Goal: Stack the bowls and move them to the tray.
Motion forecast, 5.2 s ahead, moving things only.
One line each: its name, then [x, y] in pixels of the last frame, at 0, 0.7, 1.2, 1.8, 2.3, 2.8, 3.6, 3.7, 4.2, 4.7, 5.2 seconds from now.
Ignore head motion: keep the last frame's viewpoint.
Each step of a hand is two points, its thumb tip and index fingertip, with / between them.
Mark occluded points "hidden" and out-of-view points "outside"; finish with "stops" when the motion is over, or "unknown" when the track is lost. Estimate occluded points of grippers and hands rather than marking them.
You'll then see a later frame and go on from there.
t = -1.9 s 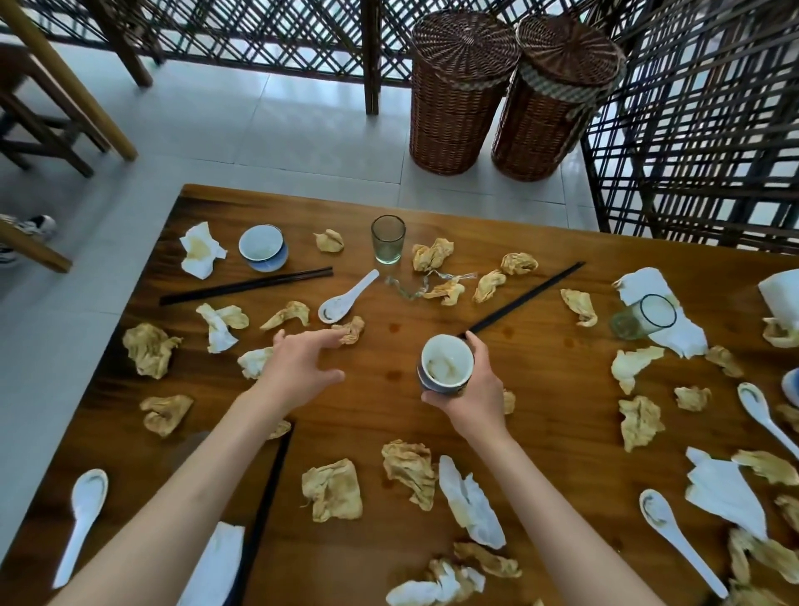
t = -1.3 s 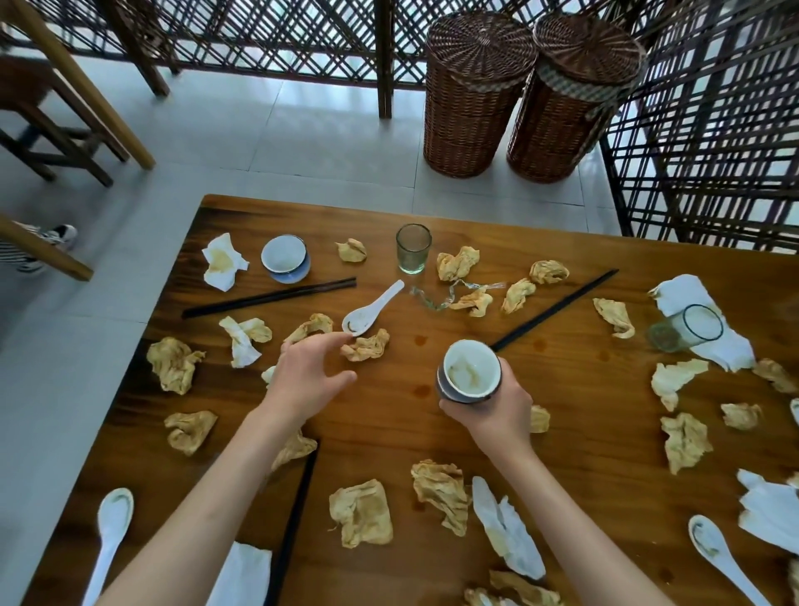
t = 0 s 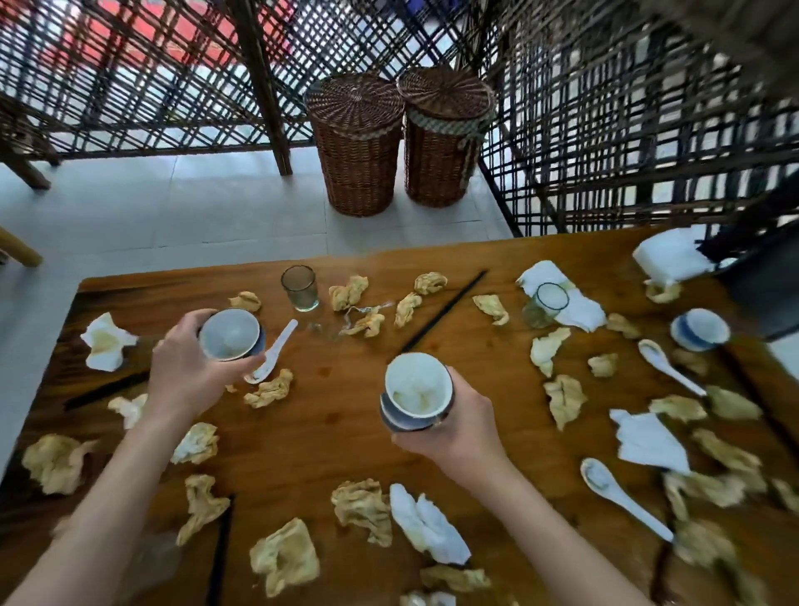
stack of blue and white cups: [416, 391] outside outside outside outside outside outside outside outside outside outside
blue and white cup: [231, 336] [656, 416] [747, 348] [737, 316] [732, 317] [724, 317] outside outside outside outside [789, 484]
blue and white cup: [699, 330] [699, 330] [699, 330] [699, 330] [701, 334] [694, 334] [779, 341] outside outside outside [779, 492]
left hand: [269, 358]/[219, 313] [668, 439]/[613, 378] [755, 366]/[706, 323] [739, 338]/[702, 297] [735, 345]/[700, 299] [726, 346]/[689, 301] outside/[773, 312] outside outside outside/[794, 476] [793, 502]/[753, 471]
right hand: [385, 437]/[409, 378] outside outside outside outside outside outside outside outside outside outside

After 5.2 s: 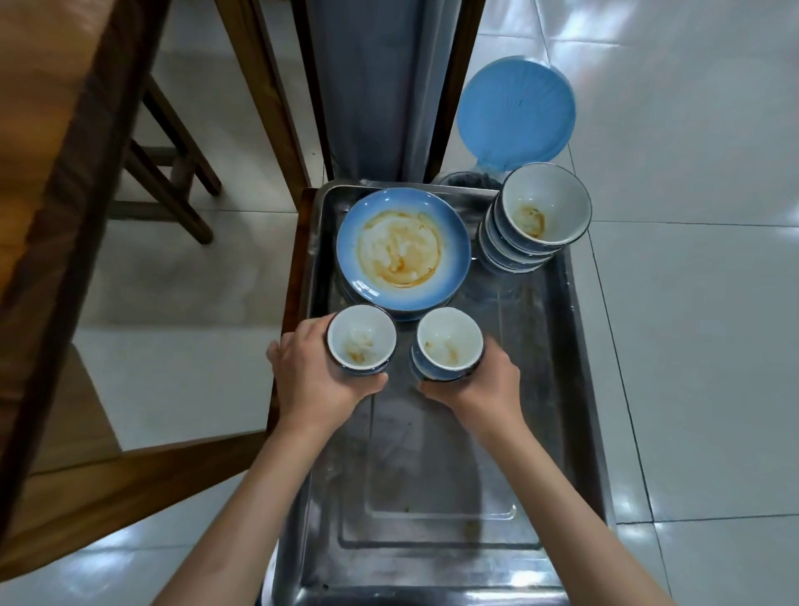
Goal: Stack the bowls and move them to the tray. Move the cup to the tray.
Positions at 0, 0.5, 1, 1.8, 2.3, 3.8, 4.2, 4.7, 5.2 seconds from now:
left hand: [387, 379]/[346, 322] [386, 372]/[348, 311] [381, 374]/[349, 304] [382, 383]/[314, 273] [412, 549]/[299, 337] unknown
right hand: [417, 385]/[449, 340] [408, 380]/[437, 328] [417, 392]/[449, 314] [435, 403]/[491, 325] [482, 520]/[570, 356] unknown

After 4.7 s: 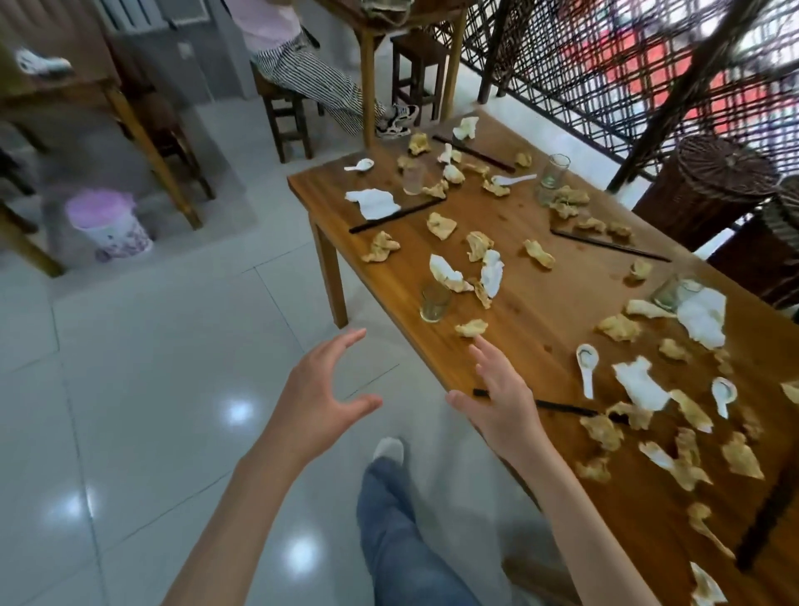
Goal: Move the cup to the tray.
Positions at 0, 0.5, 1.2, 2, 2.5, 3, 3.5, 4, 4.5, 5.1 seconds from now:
green-tinted drinking glass: [434, 300] [434, 300] [434, 300] [437, 282] [450, 232] [456, 228] [494, 296] [616, 583] outside outside
clear drinking glass: [413, 176] [413, 176] [413, 176] [413, 176] [414, 177] [418, 182] [493, 218] [631, 439] outside outside
left hand: [385, 396]/[367, 328] [368, 238]/[362, 194] [383, 211]/[396, 181] [400, 202]/[405, 178] [417, 180]/[421, 153] [418, 184]/[427, 166] [489, 222]/[504, 207] [625, 462]/[666, 442] outside outside
right hand: [441, 390]/[469, 334] [411, 258]/[437, 219] [414, 292]/[441, 259] [425, 273]/[441, 253] [438, 214]/[460, 202] [443, 204]/[468, 195] [480, 263]/[517, 262] [602, 544]/[668, 571] outside outside

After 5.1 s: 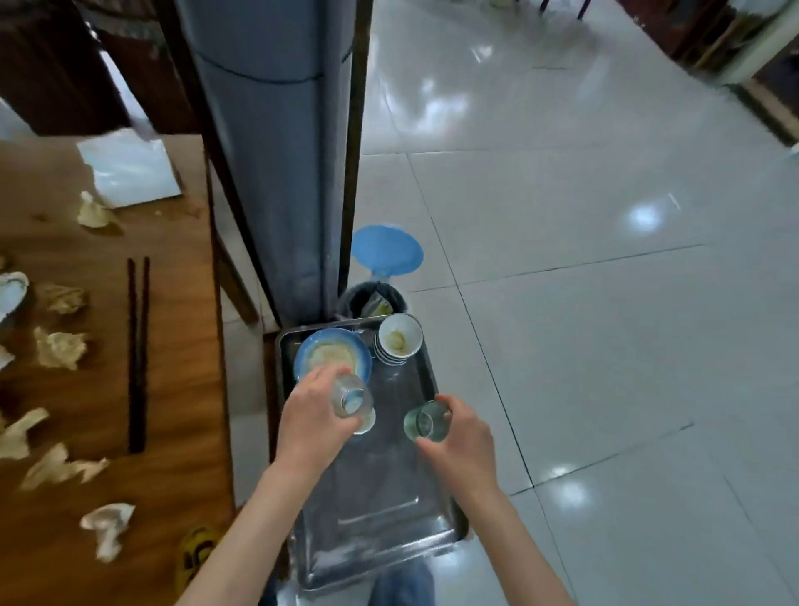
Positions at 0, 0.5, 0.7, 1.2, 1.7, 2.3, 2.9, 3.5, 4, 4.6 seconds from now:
green-tinted drinking glass: [427, 422] [423, 392] [417, 383] stops
clear drinking glass: [351, 397] [384, 381] [384, 382] [386, 378] [387, 376] [387, 373] hidden hidden hidden hidden
left hand: [360, 417]/[352, 369] [386, 392]/[380, 361] [388, 391]/[380, 362] [393, 392]/[379, 361] [395, 391]/[382, 360] [392, 393]/[369, 352] [369, 452]/[334, 372] outside unknown
right hand: [414, 433]/[431, 399] [418, 393]/[423, 369] [413, 385]/[416, 366] [412, 380]/[411, 360] [410, 384]/[408, 359] [420, 389]/[427, 349] [391, 451]/[419, 365] outside unknown

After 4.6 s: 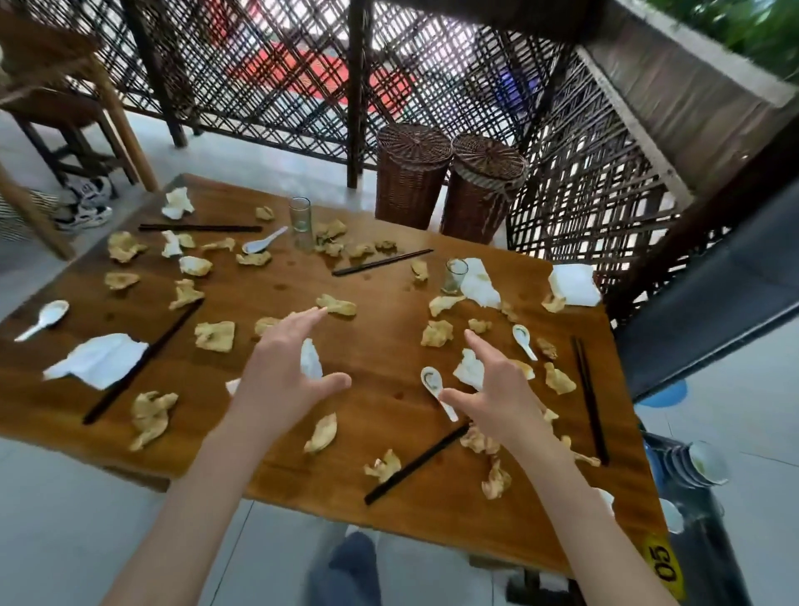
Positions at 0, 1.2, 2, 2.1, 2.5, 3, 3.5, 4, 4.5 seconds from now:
green-tinted drinking glass: [453, 276] [455, 278] [368, 255] [359, 258] [351, 262] [382, 286] [567, 441] [797, 601] outside
green-tinted drinking glass: [301, 215] [301, 215] [301, 215] [304, 212] [304, 214] [331, 220] [498, 352] [704, 476] [759, 501]
left hand: [350, 378]/[326, 304] [361, 272]/[355, 242] [306, 219]/[291, 187] [311, 218]/[298, 190] [309, 217]/[301, 196] [333, 229]/[332, 203] [505, 375]/[511, 335] [728, 509]/[727, 466] [789, 529]/[774, 486]
right hand: [433, 390]/[465, 324] [444, 276]/[459, 256] [351, 249]/[374, 233] [342, 251]/[364, 235] [334, 253]/[358, 237] [362, 274]/[392, 258] [552, 428]/[594, 412] outside outside

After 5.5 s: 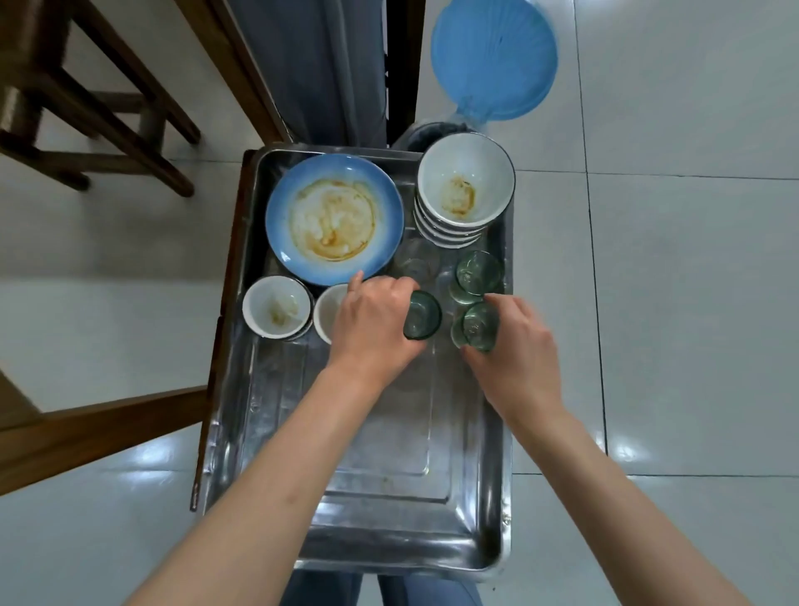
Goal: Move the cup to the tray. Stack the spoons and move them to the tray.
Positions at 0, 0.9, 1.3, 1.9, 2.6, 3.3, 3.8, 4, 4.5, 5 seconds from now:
left hand: [426, 331]/[412, 290] [416, 356]/[403, 294] [361, 411]/[321, 293] unknown
right hand: [469, 338]/[482, 300] [456, 355]/[483, 307] [419, 401]/[490, 309] unknown

